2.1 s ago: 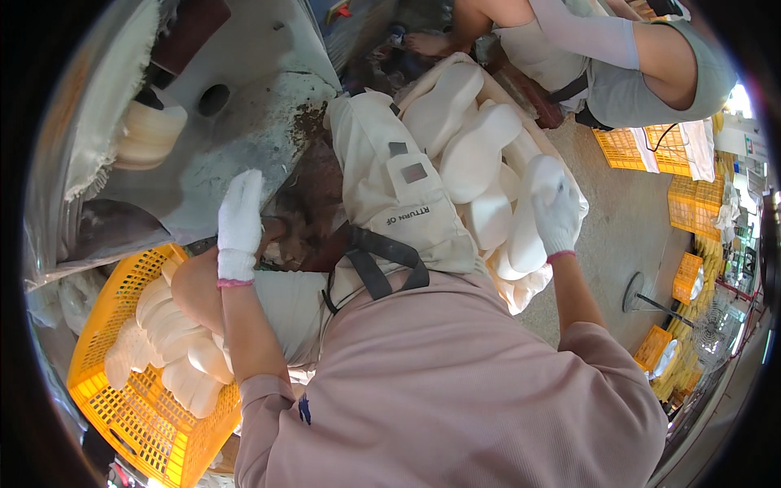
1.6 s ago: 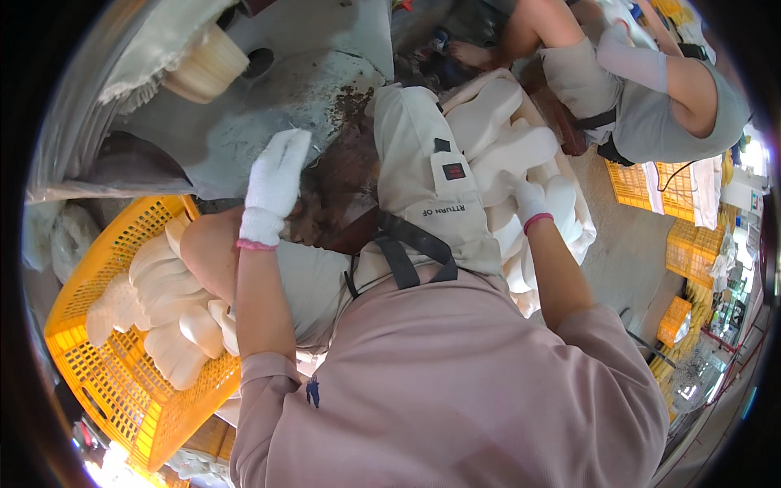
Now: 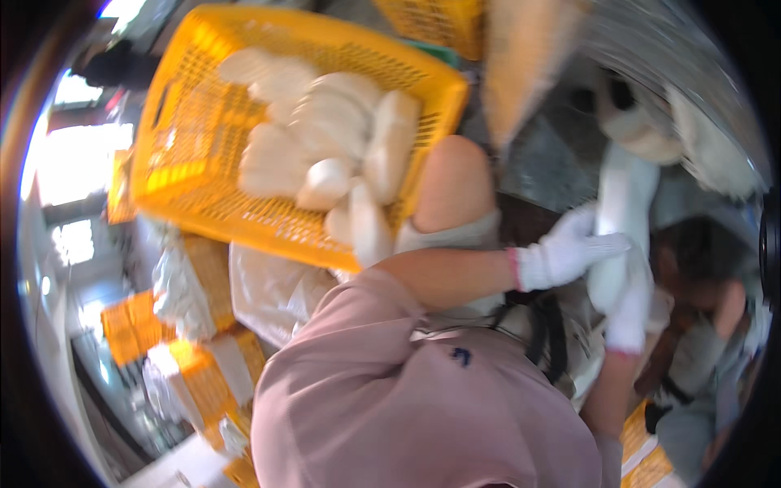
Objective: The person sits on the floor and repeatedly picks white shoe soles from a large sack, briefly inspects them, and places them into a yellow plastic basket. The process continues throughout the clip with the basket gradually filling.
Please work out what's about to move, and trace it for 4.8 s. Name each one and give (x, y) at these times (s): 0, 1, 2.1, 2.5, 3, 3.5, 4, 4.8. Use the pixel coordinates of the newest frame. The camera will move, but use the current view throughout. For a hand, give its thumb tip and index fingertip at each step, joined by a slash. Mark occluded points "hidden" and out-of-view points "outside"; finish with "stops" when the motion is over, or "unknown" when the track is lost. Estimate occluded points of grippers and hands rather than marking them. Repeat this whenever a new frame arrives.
white shoe sole: (622, 220) (604, 343) (609, 346) hidden hidden hidden hidden hidden
white shoe sole: (369, 226) (369, 226) (369, 226) (369, 226) (369, 226) (369, 226) (359, 259) (635, 274)
stack of white shoe soles: (332, 120) (332, 120) (332, 120) (332, 120) (340, 105) (343, 122) (407, 127) (400, 132)
left hand: (622, 238)/(625, 233) (537, 217)/(534, 213) (538, 252)/(548, 234) (293, 118)/(289, 117) (327, 132)/(329, 131) (361, 178)/(355, 168) (382, 133)/(376, 101) (633, 218)/(637, 214)
right hand: (624, 255)/(623, 243) (572, 361)/(569, 358) (556, 364)/(564, 358) (614, 369)/(626, 358) (606, 294)/(613, 280) (375, 200)/(364, 168) (371, 251)/(376, 245) (620, 357)/(638, 350)

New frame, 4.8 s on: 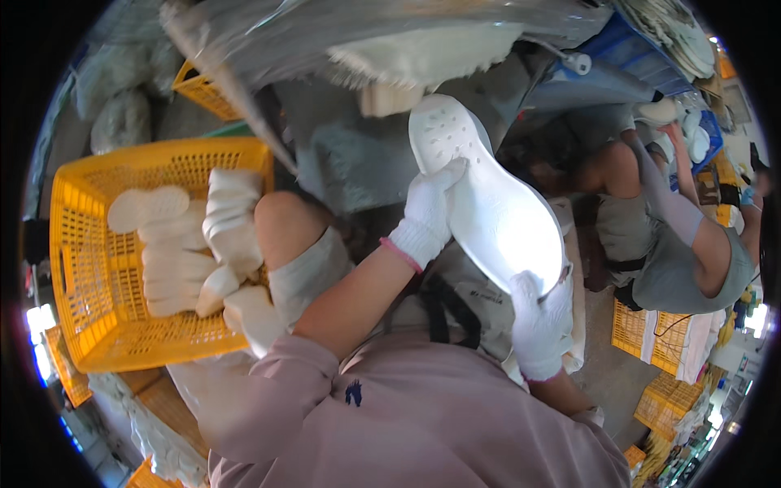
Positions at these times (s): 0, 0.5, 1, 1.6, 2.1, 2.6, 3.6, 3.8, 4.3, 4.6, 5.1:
white shoe sole: (491, 201) (429, 124) (481, 168) (418, 126) (478, 140) (421, 155) (426, 206) (429, 183) (407, 141) (415, 149) (421, 155)
left hand: (455, 158)/(462, 152) (398, 114)/(390, 113) (468, 121)/(462, 114) (386, 122)/(366, 127) (454, 121)/(463, 123) (406, 119)/(414, 113) (402, 119)/(428, 114) (402, 125)/(427, 119) (386, 112)/(399, 111) (385, 125)/(410, 123) (366, 101)/(400, 94)
right hand: (522, 276)/(542, 259) (469, 124)/(486, 115) (494, 158)/(505, 129) (477, 92)/(484, 94) (495, 185)/(487, 161) (413, 171)/(420, 162) (385, 191)/(399, 159) (423, 249)/(435, 219) (389, 155)/(406, 137) (397, 169)/(418, 144) (415, 196)/(423, 186)

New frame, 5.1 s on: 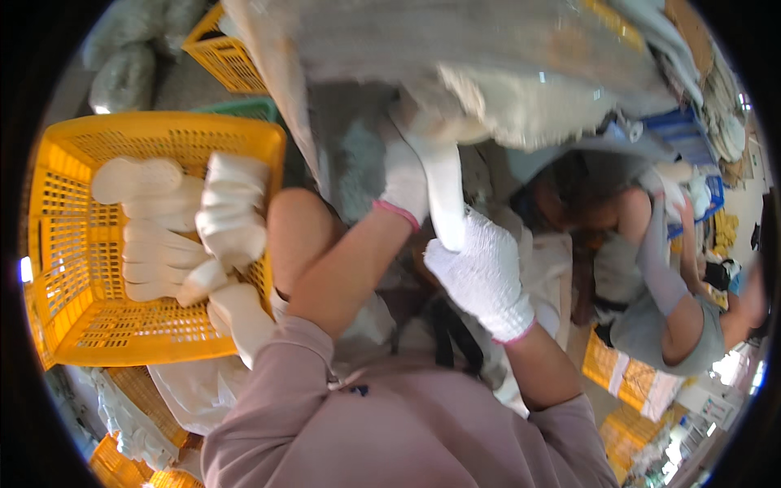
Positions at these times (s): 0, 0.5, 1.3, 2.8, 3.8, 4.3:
white shoe sole: (442, 177) (447, 175) (450, 200) (463, 235) (518, 368) hidden
left hand: (397, 110)/(433, 109) (410, 131)/(465, 144) (413, 138)/(468, 148) (402, 143)/(446, 146) (420, 191)/(422, 187) (230, 235)/(198, 219)
right hand: (442, 234)/(450, 223) (449, 248)/(459, 232) (452, 269)/(465, 256) (475, 278)/(478, 255) (489, 379)/(479, 385) (516, 336)/(518, 335)

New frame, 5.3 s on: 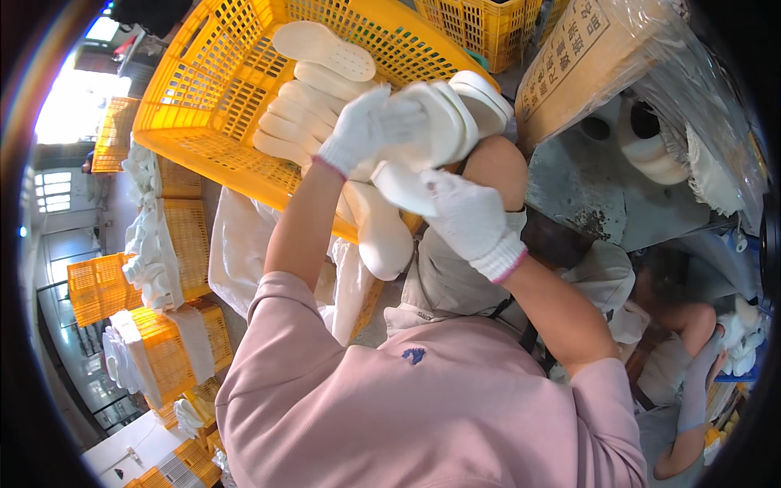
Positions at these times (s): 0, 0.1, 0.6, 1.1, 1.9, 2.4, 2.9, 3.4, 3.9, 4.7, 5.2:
white shoe sole: (405, 187) (423, 176) (587, 270) (671, 251) (668, 247) (621, 181) (650, 232) (618, 173) (614, 184) (606, 220) (612, 178)
stack of white shoe soles: (445, 120) (438, 96) (407, 81) (421, 89) stops
left hand: (398, 95)/(414, 102) (399, 65)/(414, 83) (451, 123)/(442, 111) (647, 187)/(658, 190) (663, 202)/(653, 197) (581, 154)/(560, 139) (650, 196)/(644, 191) (606, 140)/(623, 150) (609, 184)/(607, 171) (598, 152)/(622, 176) (598, 157)/(604, 161)
right hand: (434, 192)/(434, 182) (459, 196)/(460, 182) (618, 338)/(627, 317) (672, 286)/(679, 274) (669, 266)/(688, 252) (675, 200)/(669, 201) (646, 255)/(662, 237) (616, 213)/(622, 199) (615, 188)/(619, 191) (584, 261)/(607, 245) (605, 183)/(611, 182)

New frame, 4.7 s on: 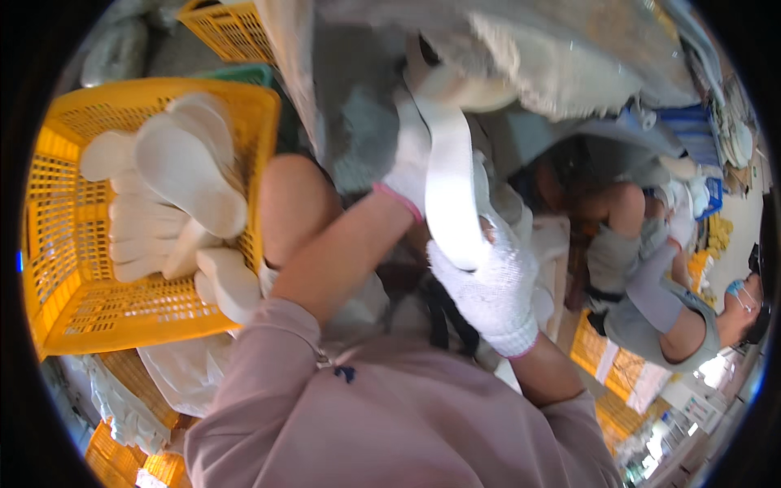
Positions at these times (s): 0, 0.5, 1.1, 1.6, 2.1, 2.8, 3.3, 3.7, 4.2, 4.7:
white shoe sole: (449, 177) (438, 123) (448, 187) (447, 125) (449, 148) (478, 222) (541, 256) (534, 388) hidden hidden
stack of white shoe soles: (192, 161) (192, 161) (192, 161) (192, 161) (192, 161) (192, 161) (192, 161) (192, 161) (192, 161) (191, 203)
left hand: (411, 101)/(455, 110) (414, 106)/(426, 105) (393, 91)/(433, 91) (373, 84)/(430, 67) (413, 101)/(472, 105) (413, 131)/(459, 127) (431, 155)/(441, 163) (425, 181)/(414, 179) (193, 194)/(176, 191) (155, 212)/(157, 199)
right hand: (435, 245)/(458, 210) (419, 143)/(433, 133) (427, 194)/(432, 131) (448, 182)/(452, 165) (465, 203)/(464, 179) (506, 280)/(512, 253) (541, 335)/(551, 310) (537, 386)/(538, 387) (544, 350)/(557, 348) (431, 284)/(439, 230)

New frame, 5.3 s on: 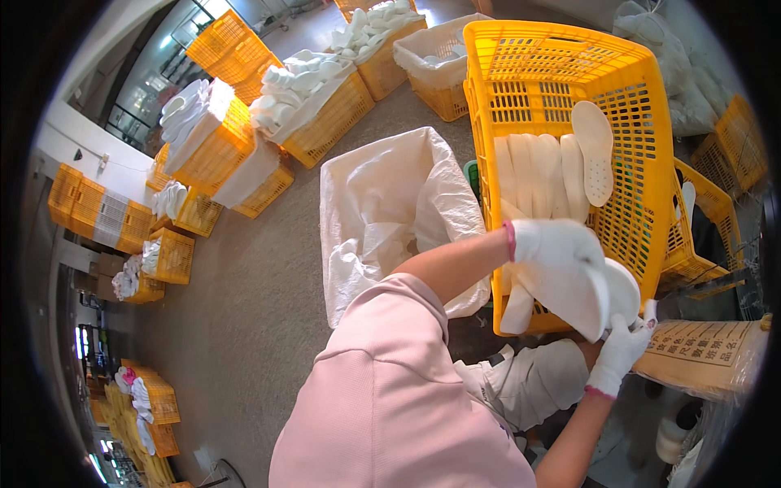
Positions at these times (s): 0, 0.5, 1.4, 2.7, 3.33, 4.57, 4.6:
white shoe sole: hidden hidden hidden (555, 223) (599, 303) (609, 473) (615, 478)
stack of white shoe soles: (583, 287) (586, 282) (571, 267) (565, 317) (631, 302) stops
left hand: (577, 274)/(590, 268) (599, 226)/(610, 204) (600, 245)/(614, 249) (536, 253)/(549, 248) (596, 234)/(604, 211) (616, 464)/(625, 455) (624, 467)/(629, 459)
right hand: (619, 313)/(635, 299) (593, 323)/(599, 318) (585, 286)/(621, 275) (592, 330)/(617, 319) (560, 476)/(594, 471) (640, 474)/(639, 475) (634, 483)/(636, 481)

